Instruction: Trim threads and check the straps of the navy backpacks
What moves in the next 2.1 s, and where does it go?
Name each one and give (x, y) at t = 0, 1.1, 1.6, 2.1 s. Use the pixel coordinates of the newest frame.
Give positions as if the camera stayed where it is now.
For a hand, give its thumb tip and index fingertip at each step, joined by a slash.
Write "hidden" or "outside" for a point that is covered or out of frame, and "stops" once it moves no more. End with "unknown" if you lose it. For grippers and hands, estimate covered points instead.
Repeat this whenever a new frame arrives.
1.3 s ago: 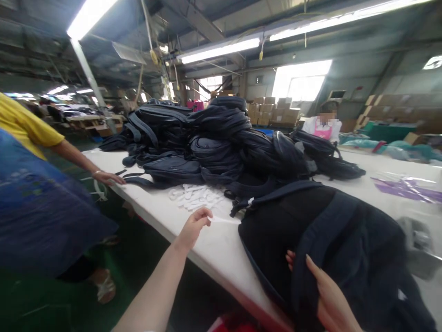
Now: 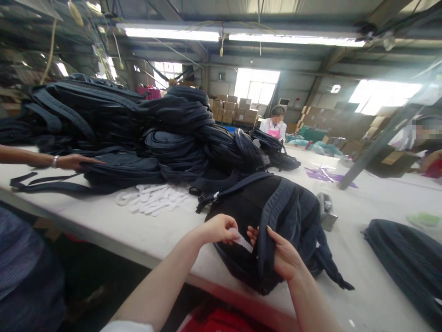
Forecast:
white serrated plastic strip: (244, 243) (267, 264) (256, 250) (247, 239)
left hand: (241, 238)/(236, 235) (254, 231)/(257, 234) (203, 168)/(194, 159) (178, 148)/(173, 143)

